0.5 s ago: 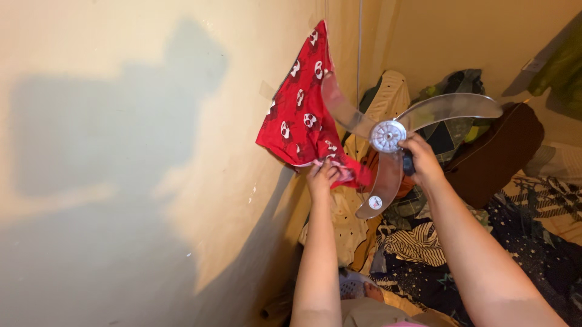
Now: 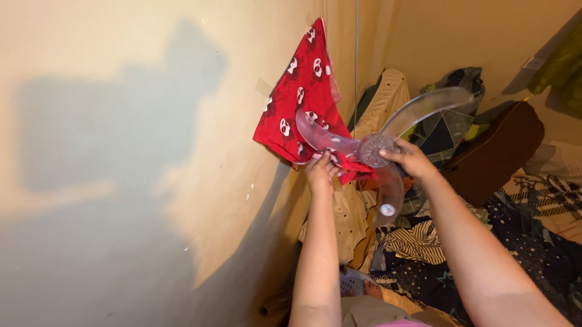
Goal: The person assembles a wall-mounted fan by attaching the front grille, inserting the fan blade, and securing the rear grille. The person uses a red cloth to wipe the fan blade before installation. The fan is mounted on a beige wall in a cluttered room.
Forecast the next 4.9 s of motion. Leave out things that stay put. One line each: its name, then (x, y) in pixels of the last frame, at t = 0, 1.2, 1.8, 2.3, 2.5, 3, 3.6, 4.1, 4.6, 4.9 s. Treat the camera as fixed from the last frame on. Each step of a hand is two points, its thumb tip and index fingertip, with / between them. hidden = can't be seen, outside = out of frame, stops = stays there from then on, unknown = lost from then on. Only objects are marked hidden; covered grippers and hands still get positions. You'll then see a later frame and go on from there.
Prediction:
clear plastic fan blade: (377, 150) (352, 155) (394, 121) (410, 107) (442, 79) outside outside outside outside outside
red patterned cloth: (299, 104) (288, 110) outside stops
small black fan cap: hidden hidden (411, 154) hidden hidden hidden outside outside outside outside
left hand: (326, 153)/(325, 153) (324, 178)/(317, 179) (368, 148)/(352, 137) (418, 119)/(394, 97) (440, 96)/(420, 63) outside outside outside outside outside
right hand: (382, 152)/(382, 141) (359, 167)/(349, 142) (403, 120)/(399, 121) (429, 110)/(442, 104) (445, 110)/(476, 65) outside outside outside outside outside

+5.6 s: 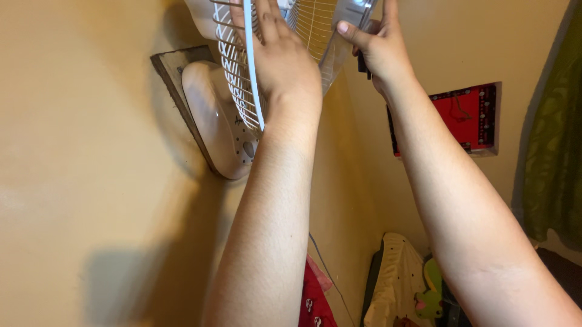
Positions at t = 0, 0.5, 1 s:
clear plastic fan blade: (353, 15) outside outside
white wall fan with wire grille: (247, 50) (249, 45) (267, 12)
small black fan cap: (363, 63) (369, 48) (371, 57)
left hand: (301, 50)/(281, 15) (335, 39)/(333, 1) (334, 49)/(338, 12)
right hand: (340, 28)/outside (347, 1)/outside (349, 20)/outside

